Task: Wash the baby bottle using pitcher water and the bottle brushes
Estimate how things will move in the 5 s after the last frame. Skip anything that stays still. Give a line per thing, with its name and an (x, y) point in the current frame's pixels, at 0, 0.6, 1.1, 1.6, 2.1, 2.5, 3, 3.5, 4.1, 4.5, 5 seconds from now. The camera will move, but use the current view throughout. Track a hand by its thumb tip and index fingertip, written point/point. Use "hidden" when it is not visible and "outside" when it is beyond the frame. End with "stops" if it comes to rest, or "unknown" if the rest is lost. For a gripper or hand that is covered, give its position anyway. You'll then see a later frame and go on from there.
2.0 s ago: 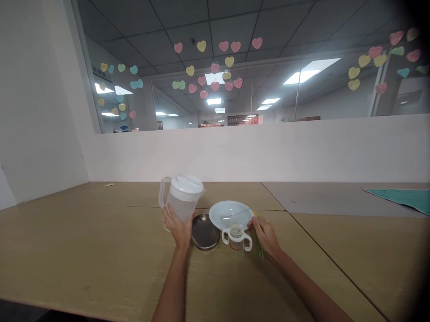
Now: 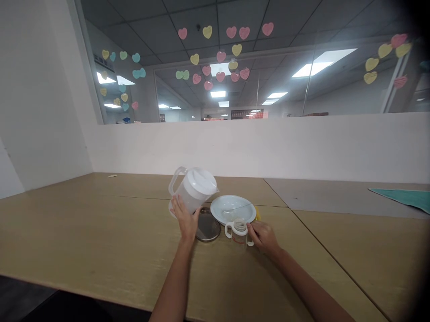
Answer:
clear plastic pitcher: (194, 191) (176, 196) (177, 201) stops
yellow sponge brush with green handle: (259, 222) (259, 222) (259, 222) (263, 226) (269, 215) (261, 201) (247, 206) (241, 204) (250, 210) (256, 207) (260, 204)
clear bottle cap: (228, 215) (228, 215) (228, 215) (228, 215) (228, 215) (228, 215) (228, 215) (228, 215) (228, 215) (228, 215) (222, 199)
bottle straw with white weight: hidden hidden hidden hidden (229, 215) (223, 209) (217, 207) (208, 199) (208, 220) (205, 219) (202, 219)
left hand: (200, 205)/(179, 195) (190, 203)/(162, 203) (204, 203)/(191, 193) (234, 216)/(233, 218) (232, 216)/(228, 215) (224, 212)/(221, 199) (223, 206)/(207, 193) (211, 199)/(201, 193) (204, 207)/(204, 203) (213, 209)/(215, 206) (226, 199)/(218, 194)
right hand: (248, 225)/(251, 236) (248, 225)/(251, 235) (260, 212)/(260, 223) (256, 229)/(259, 232) (263, 218)/(263, 224) (257, 211)/(254, 213) (257, 215)/(251, 209) (259, 214)/(255, 212) (261, 216)/(259, 217) (263, 215)/(260, 216) (266, 213)/(261, 211)

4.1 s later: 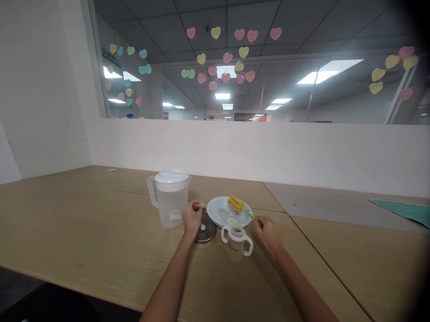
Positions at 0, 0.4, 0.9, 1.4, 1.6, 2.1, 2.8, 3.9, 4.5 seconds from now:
yellow sponge brush with green handle: (246, 211) (252, 209) (256, 205) (245, 216) (242, 215) (248, 210) (255, 208) stops
clear bottle cap: (223, 214) (223, 214) (219, 199) (220, 206) (220, 205) (201, 209) (200, 214) stops
clear silicone nipple: hidden hidden hidden hidden hidden hidden (224, 211) (207, 209) (204, 216)
left hand: (200, 207)/(200, 203) (208, 209)/(211, 206) (223, 200)/(215, 194) (222, 205)/(220, 198) (224, 206)/(220, 197) (204, 210)/(201, 202) (222, 211)/(226, 211) (208, 201)/(206, 205) (206, 213)/(204, 219)

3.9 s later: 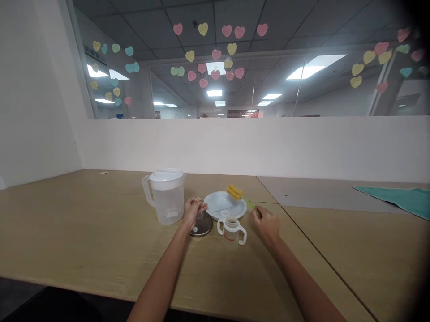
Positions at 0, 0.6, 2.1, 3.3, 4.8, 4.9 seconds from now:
baby bottle with white handles: (231, 233) (231, 233) (231, 233) (231, 233) (205, 213) (205, 212)
yellow sponge brush with green handle: (245, 200) (247, 201) (237, 213) (243, 202) (241, 208) (241, 209)
white screw collar ring: (225, 214) (225, 214) (217, 213) (202, 218) hidden hidden
left hand: (203, 198)/(201, 202) (202, 210)/(200, 216) (219, 215)/(219, 210) (202, 219)/(204, 214) (217, 213)/(211, 198) (217, 215)/(214, 199)
right hand: (256, 209)/(255, 209) (257, 209)/(256, 212) (250, 213)/(245, 214) (258, 210)/(255, 208) (256, 203)/(259, 213) (257, 204)/(260, 212)

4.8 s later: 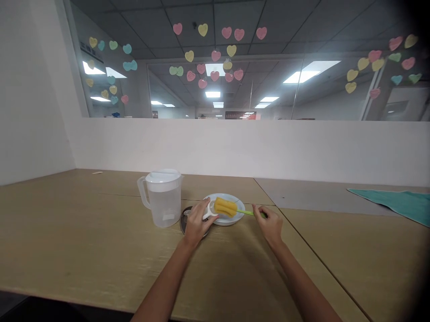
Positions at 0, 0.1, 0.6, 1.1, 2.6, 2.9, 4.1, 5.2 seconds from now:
baby bottle with white handles: (203, 216) (204, 215) (212, 217) (198, 206) (226, 237) stops
yellow sponge brush with green handle: (241, 211) (240, 213) (233, 218) (258, 202) (250, 235) stops
clear silicone nipple: hidden hidden hidden hidden hidden (187, 213) (211, 208) (211, 208)
thin wire straw brush: (228, 206) (228, 206) (228, 206) (228, 206) (218, 213) (224, 201) (210, 204) hidden
left hand: (215, 216)/(210, 200) (215, 217)/(212, 201) (219, 221)/(228, 212) (206, 207)/(200, 195) (189, 220)/(191, 222) (188, 213)/(191, 212) (216, 208)/(217, 206) (216, 209)/(217, 208)
right hand: (256, 206)/(258, 216) (256, 207)/(260, 215) (245, 214)/(251, 222) (270, 206)/(272, 212) (224, 212)/(221, 212) (230, 198)/(228, 200) (215, 203)/(213, 205) (215, 203)/(216, 211)

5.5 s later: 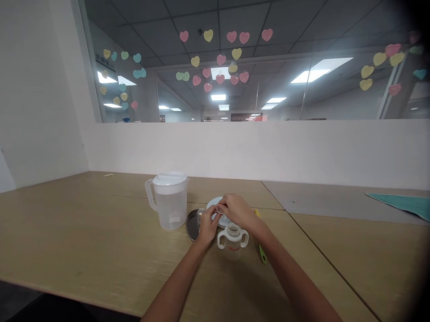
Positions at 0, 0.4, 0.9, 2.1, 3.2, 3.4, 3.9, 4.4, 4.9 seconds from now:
white screw collar ring: hidden hidden hidden hidden hidden hidden (204, 216) (210, 211) (217, 206)
bottle straw with white weight: hidden hidden hidden hidden (234, 201) (232, 203) (232, 215) (231, 226) (229, 246)
left hand: (221, 211)/(223, 211) (222, 213)/(223, 215) (221, 212)/(224, 211) (220, 214)/(222, 212) (208, 224)/(210, 224) (208, 224)/(209, 225) (199, 212)/(201, 214) unknown
right hand: (219, 205)/(223, 214) (222, 202)/(226, 212) (228, 196)/(230, 209) (233, 206)/(229, 199) (231, 191)/(227, 193) (226, 194)/(223, 196) (225, 207)/(223, 208) (235, 221)/(227, 215) (214, 217)/(214, 206)

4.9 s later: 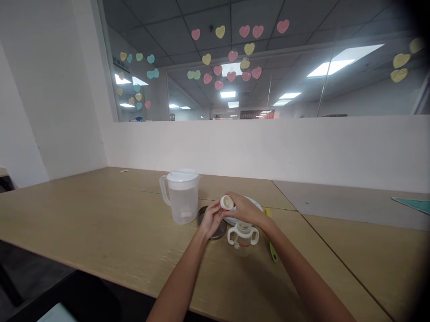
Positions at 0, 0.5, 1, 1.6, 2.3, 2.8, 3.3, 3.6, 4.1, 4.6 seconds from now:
white screw collar ring: (227, 202) (225, 205) (224, 204) (247, 194) (243, 219) stops
clear silicone nipple: (224, 205) (224, 206) (224, 205) (242, 193) (243, 214) (245, 218) stops
left hand: (221, 205)/(223, 200) (224, 208)/(224, 201) (224, 206)/(224, 201) (240, 226)/(238, 215) (249, 241)/(239, 210) (250, 240)/(240, 211) (248, 239)/(239, 210) (247, 239)/(240, 210) (247, 238)/(241, 210) (216, 211)/(217, 205)
right hand: (225, 213)/(225, 202) (224, 214)/(224, 204) (226, 210)/(225, 203) (249, 198)/(249, 194) (244, 219)/(243, 213) (245, 223)/(241, 218) (245, 218)/(248, 216) (243, 220)/(246, 215) (235, 224)/(240, 214) (245, 230)/(247, 225)

